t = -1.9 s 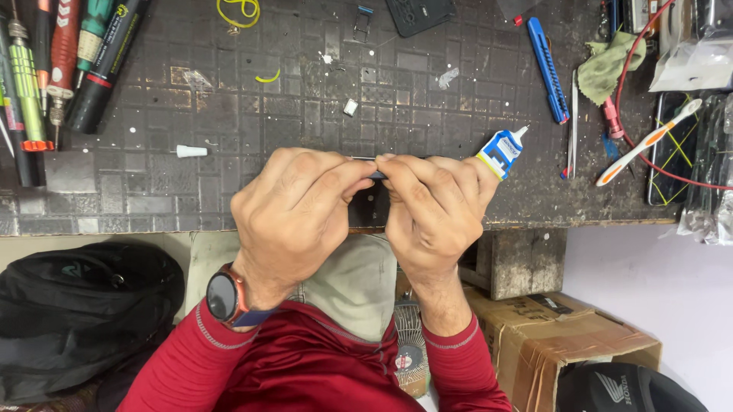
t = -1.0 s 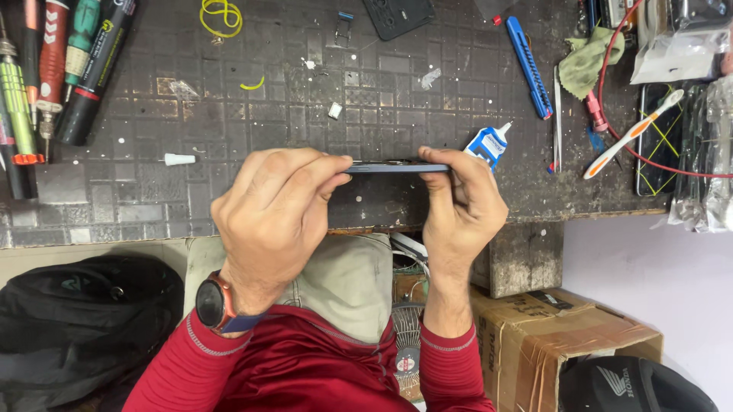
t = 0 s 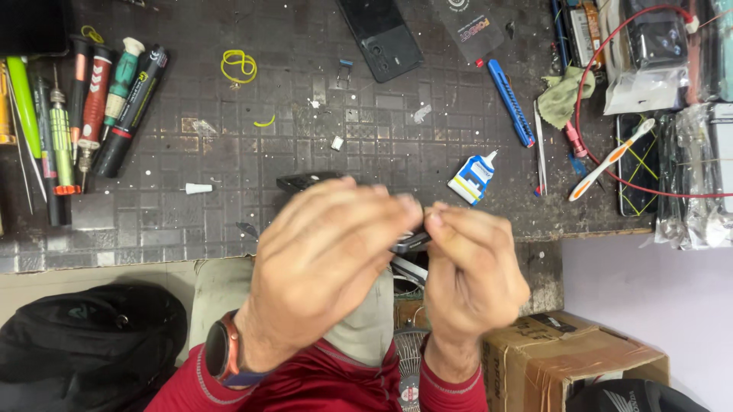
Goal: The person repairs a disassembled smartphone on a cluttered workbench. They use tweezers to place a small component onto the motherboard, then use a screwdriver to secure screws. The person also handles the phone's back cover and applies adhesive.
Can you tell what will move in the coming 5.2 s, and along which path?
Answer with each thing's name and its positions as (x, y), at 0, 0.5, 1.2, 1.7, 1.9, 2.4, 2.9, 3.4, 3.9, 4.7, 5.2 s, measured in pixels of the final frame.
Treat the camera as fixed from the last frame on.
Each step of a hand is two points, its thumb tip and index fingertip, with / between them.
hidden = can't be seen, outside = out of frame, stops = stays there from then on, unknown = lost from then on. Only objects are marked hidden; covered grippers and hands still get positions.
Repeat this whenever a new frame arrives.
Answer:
smartphone with exposed internals: (361, 212) (372, 217) (347, 214) (353, 204) (354, 204) (357, 198) (386, 200) (370, 210) (355, 219) (341, 217) (310, 230)
left hand: (393, 243)/(401, 209) (359, 218)/(357, 214) (338, 219)/(328, 200) (334, 218)/(329, 195) (331, 212)/(337, 194) (331, 207)/(333, 191) (371, 209)/(380, 191) (357, 215)/(357, 203) (330, 217)/(325, 204) (302, 244)/(305, 236) (303, 265)/(246, 180)
right hand: (433, 220)/(439, 217) (406, 222)/(425, 221) (362, 221)/(363, 196) (369, 207)/(377, 193) (372, 210)/(378, 202) (406, 204)/(419, 189) (405, 203)/(417, 193) (422, 210)/(435, 215) (412, 222)/(432, 217) (460, 228)/(441, 196) (380, 238)/(400, 194)

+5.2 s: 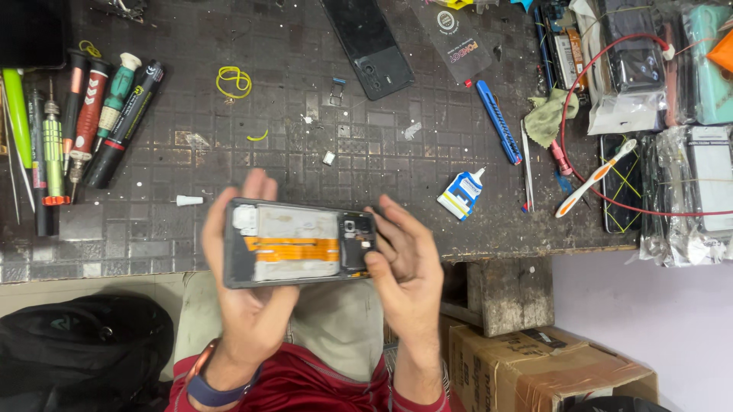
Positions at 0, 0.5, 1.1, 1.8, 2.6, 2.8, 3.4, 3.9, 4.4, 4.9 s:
smartphone with exposed internals: (300, 244) (260, 240) (253, 243) (245, 245) (245, 245) (247, 245) (243, 255) (248, 263) (241, 272) (302, 244)
small blue SIM tray: (337, 88) (337, 88) (342, 88) (383, 169) (344, 266) (345, 267) (344, 259) (344, 253) hidden hidden
left hand: (293, 279)/(237, 193) (272, 263)/(256, 192) (258, 257)/(249, 193) (252, 256)/(236, 192) (255, 253)/(230, 193) (259, 251)/(233, 194) (272, 251)/(226, 212) (280, 260)/(229, 225) (281, 263)/(229, 238) (246, 257)/(236, 196)
right hand: (370, 253)/(391, 209) (362, 232)/(371, 192) (331, 100)/(344, 76) (395, 162)/(391, 152) (359, 253)/(363, 250) (360, 253)/(363, 253) (338, 272)/(350, 231) (327, 277)/(354, 241) (330, 272)/(338, 254) (385, 257)/(385, 243)

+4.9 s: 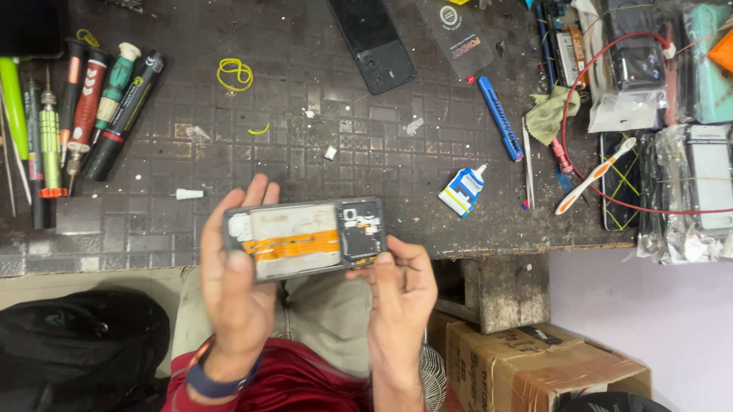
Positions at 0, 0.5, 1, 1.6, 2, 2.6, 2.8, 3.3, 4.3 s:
smartphone with exposed internals: (304, 239) (317, 226) (315, 222) (322, 219) stops
blue and white glue tube: (463, 191) (463, 191) (463, 191) (440, 224) (195, 311) (165, 320) (241, 281) (325, 278) (327, 281)
small white glue cap: (189, 193) (189, 193) (189, 193) (189, 193) (189, 193) (230, 207) (341, 243) (388, 269) (382, 280)
left hand: (247, 252)/(237, 191) (308, 264)/(261, 188) (306, 266)/(263, 175) (356, 288)/(319, 204) (198, 310)/(184, 267) (174, 312)/(145, 297) (265, 281)/(247, 245) (346, 282)/(346, 250) (349, 290)/(345, 247)
right hand: (386, 253)/(385, 239) (390, 248)/(391, 228) (437, 202)/(492, 179) (414, 244)/(452, 207) (291, 316)/(279, 260) (228, 219)/(235, 204) (323, 245)/(331, 238) (382, 277)/(392, 240) (373, 279)/(380, 262)

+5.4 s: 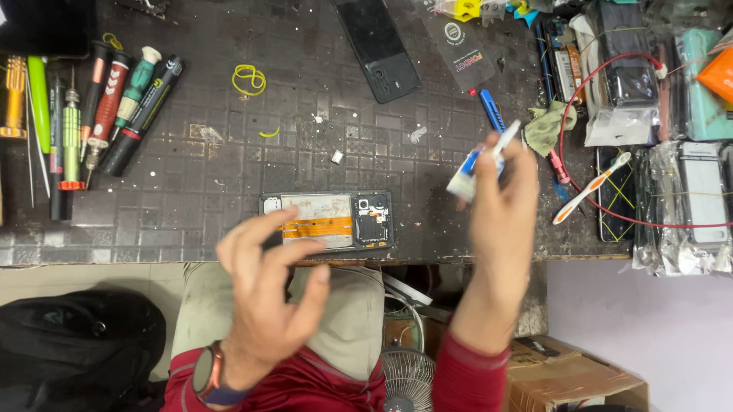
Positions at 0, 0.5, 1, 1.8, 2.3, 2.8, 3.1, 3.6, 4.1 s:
blue and white glue tube: (476, 169) (506, 38) (506, 38) (506, 38) (506, 38) (506, 38) (506, 38) (506, 38) hidden
small white glue cap: (508, 133) (529, 54) stops
pink precision screwdriver: (559, 167) (559, 167) (556, 167) (581, 170) (479, 223) (492, 216) (472, 194) (456, 193) (451, 199)
left hand: (325, 268)/(313, 243) (334, 260)/(286, 201) (333, 237)/(283, 190) (327, 227)/(288, 195) (326, 225)/(297, 197) (325, 227)/(298, 197) (344, 239)/(330, 215) (363, 237)/(368, 206) (362, 237)/(362, 209)
right hand: (489, 157)/(488, 142) (600, 137)/(617, 118) (551, 182)/(563, 184) (596, 173)/(602, 178) (464, 215)/(516, 225) (473, 207)/(535, 213) (455, 193)/(515, 178) (425, 198)/(507, 175) (421, 200)/(505, 184)

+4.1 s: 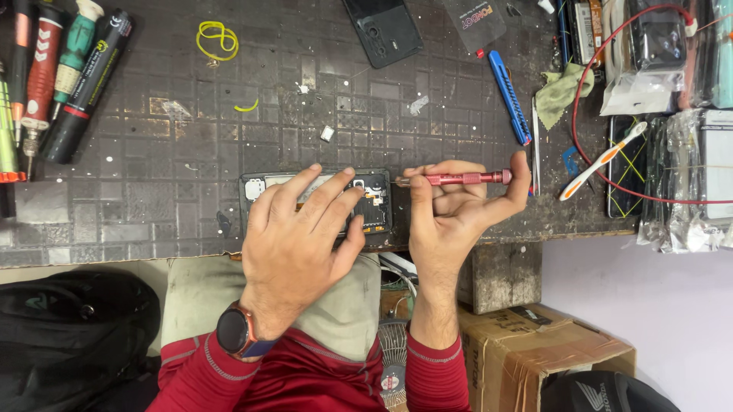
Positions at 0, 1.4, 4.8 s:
pink precision screwdriver: (456, 179) (431, 186) hidden
right hand: (419, 176)/(513, 158) (424, 180)/(448, 167) unknown

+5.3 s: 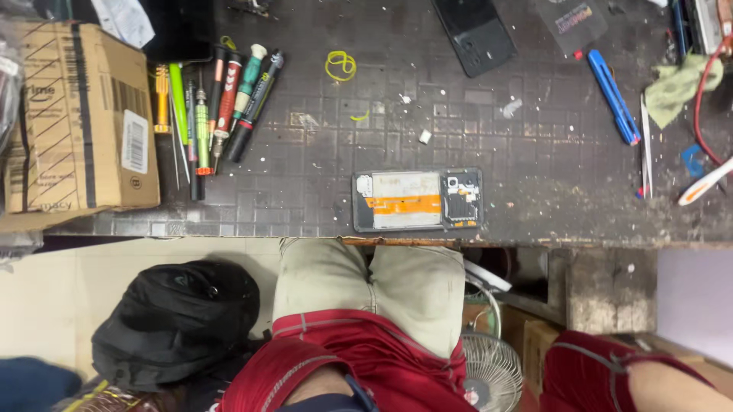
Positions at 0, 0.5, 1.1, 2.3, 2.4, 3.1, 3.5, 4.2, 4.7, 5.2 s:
pink precision screwdriver: hidden outside (540, 125) (543, 172) (542, 172) (540, 173) (539, 172) (531, 178) stops

